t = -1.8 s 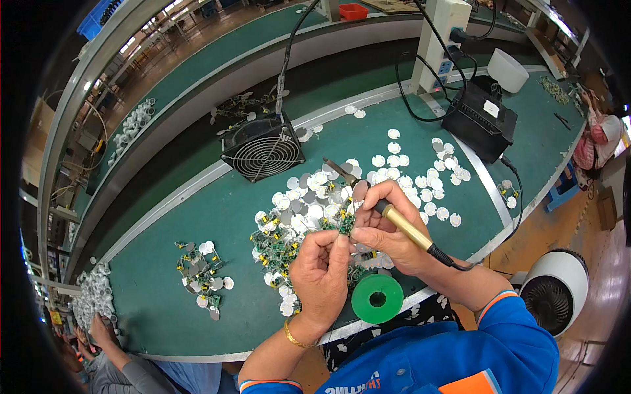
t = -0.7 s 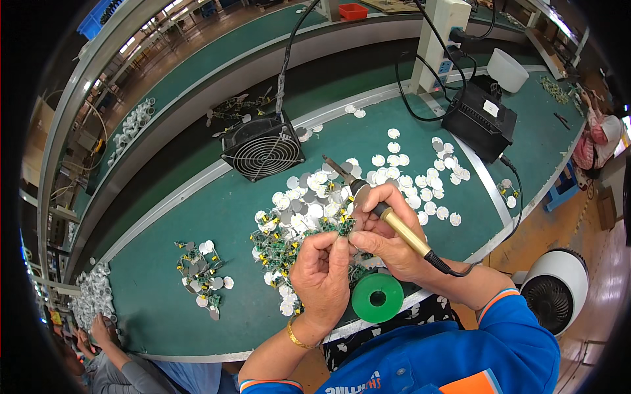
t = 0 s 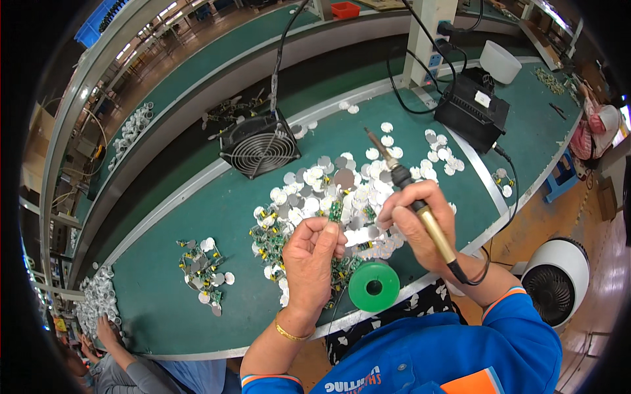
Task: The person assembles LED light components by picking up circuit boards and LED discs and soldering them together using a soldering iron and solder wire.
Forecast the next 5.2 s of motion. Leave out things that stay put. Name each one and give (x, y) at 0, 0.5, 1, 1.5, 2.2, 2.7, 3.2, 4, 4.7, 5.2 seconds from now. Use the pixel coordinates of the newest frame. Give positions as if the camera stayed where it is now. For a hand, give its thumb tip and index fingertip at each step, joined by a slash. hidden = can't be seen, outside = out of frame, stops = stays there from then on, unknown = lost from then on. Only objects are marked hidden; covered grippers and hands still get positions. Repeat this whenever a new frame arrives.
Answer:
soldering iron with gold handle: (416, 200) (445, 261) (448, 304) (435, 304) (432, 302) (432, 302) (431, 301) (462, 284) (449, 240) (405, 206)
green circuit board with wired LED disc: (335, 211) (365, 252) (368, 260) (371, 263) (372, 264) (373, 265) (373, 264) (367, 259) (354, 255) (360, 253)
left hand: (330, 224)/(333, 226) (355, 264)/(358, 266) (362, 271)/(356, 272) (366, 272)/(360, 275) (366, 272)/(360, 274) (367, 273)/(360, 274) (364, 274)/(360, 272) (359, 267)/(359, 271) (343, 262)/(348, 266) (347, 262)/(353, 266)
right hand: (392, 214)/(397, 204) (440, 302)/(435, 267) (445, 331)/(446, 310) (436, 310)/(434, 314) (433, 308)/(428, 313) (435, 311)/(428, 314) (434, 309)/(428, 312) (461, 294)/(463, 290) (452, 261)/(452, 243) (381, 223)/(385, 198)

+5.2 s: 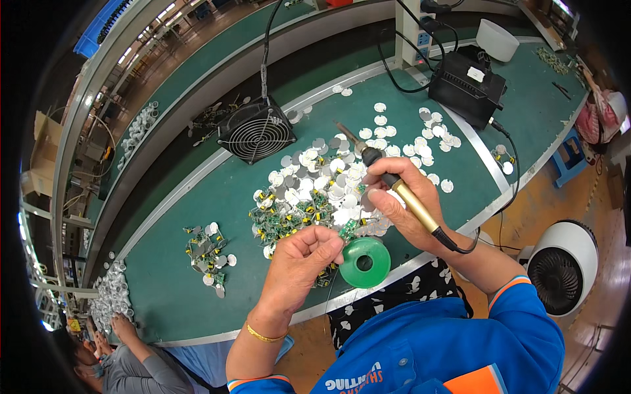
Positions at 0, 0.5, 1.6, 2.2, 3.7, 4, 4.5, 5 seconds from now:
soldering iron with gold handle: (392, 181) (386, 180) (390, 179) (393, 177) (411, 174) (415, 177) (407, 183) (404, 184)
green circuit board with wired LED disc: (349, 230) (348, 221) (350, 217) (359, 222) hidden hidden hidden hidden
left hand: (336, 238)/(343, 243) (335, 233)/(343, 239) (336, 236)/(336, 224) (350, 237)/(349, 238) (278, 232)/(281, 240) (330, 230)/(329, 225) (345, 237)/(346, 220) (342, 238)/(345, 224)
right hand: (368, 199)/(372, 174) (363, 200)/(367, 175) (369, 197)/(374, 175) (381, 199)/(385, 175) (402, 187)/(402, 171) (401, 194)/(403, 174) (387, 206)/(393, 185) (393, 206)/(392, 187)

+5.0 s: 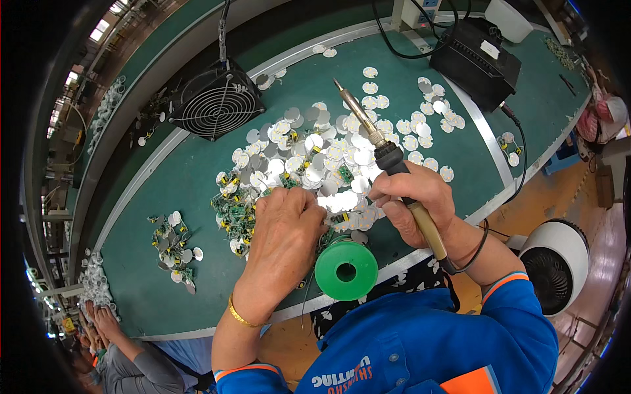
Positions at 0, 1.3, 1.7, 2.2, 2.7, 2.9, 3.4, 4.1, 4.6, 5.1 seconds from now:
soldering iron with gold handle: (400, 177) (369, 170) (366, 161) (368, 160) (366, 163) (364, 164) (365, 164) (367, 163) stops
left hand: (320, 232)/(322, 215) (281, 219)/(279, 217) (273, 203)/(265, 185) (312, 196)/(314, 188) (309, 203)/(309, 194) stops
right hand: (384, 204)/(385, 182) (339, 195)/(347, 177) (335, 185)/(344, 160) (336, 183)/(346, 157) (336, 186)/(341, 157) (337, 187)/(342, 157) (338, 184)/(343, 158) (341, 180)/(342, 156) stops

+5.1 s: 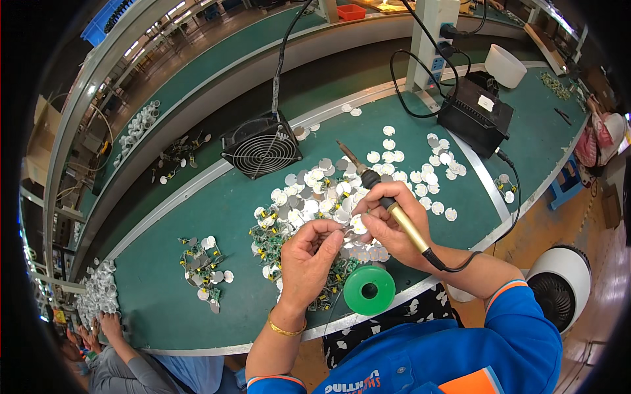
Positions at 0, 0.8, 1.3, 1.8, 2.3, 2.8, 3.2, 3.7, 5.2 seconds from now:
soldering iron with gold handle: (386, 201) (379, 217) (377, 219) (376, 220) (391, 205) (392, 205) (393, 206) (392, 207) (379, 250)
white LED disc with wire leads: (359, 224) (355, 229) (354, 233) (355, 235) (353, 234) (348, 229) (346, 230) (342, 227) hidden
left hand: (340, 233)/(340, 228) (342, 235)/(339, 231) (341, 234)/(340, 233) (342, 238)/(342, 235) (331, 235)/(328, 230) (329, 232)/(324, 228) (324, 228)/(321, 226) (320, 227)/(317, 224) (294, 222)/(289, 222)
right hand: (366, 216)/(369, 195) (361, 233)/(366, 220) (360, 230)/(365, 220) (360, 228)/(366, 220) (373, 216)/(381, 204) (375, 218)/(381, 206) (377, 222)/(383, 208) (379, 222)/(384, 208) (385, 259)/(373, 253)

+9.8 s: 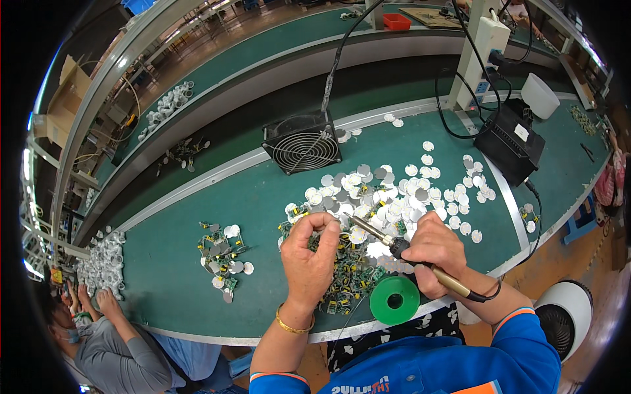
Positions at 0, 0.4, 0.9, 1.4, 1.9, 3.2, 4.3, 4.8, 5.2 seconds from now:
soldering iron with gold handle: (410, 254) (409, 255) (408, 257) (405, 257) (405, 256) (412, 250) (500, 244) (556, 126) (574, 139)
left hand: (333, 224)/(331, 222) (333, 225)/(328, 223) (333, 226)/(329, 224) (333, 226)/(329, 225) (334, 227)/(331, 227) (337, 226)/(335, 224) (317, 218)/(319, 219) (310, 218)/(313, 215) (317, 213)/(320, 211)
right hand: (416, 259)/(408, 253) (416, 261)/(408, 254) (413, 263)/(406, 257) (412, 261)/(403, 258) (411, 260)/(402, 258) (416, 259)/(408, 249) (499, 244)/(499, 233) (551, 113)/(548, 109) (567, 122)/(565, 115)

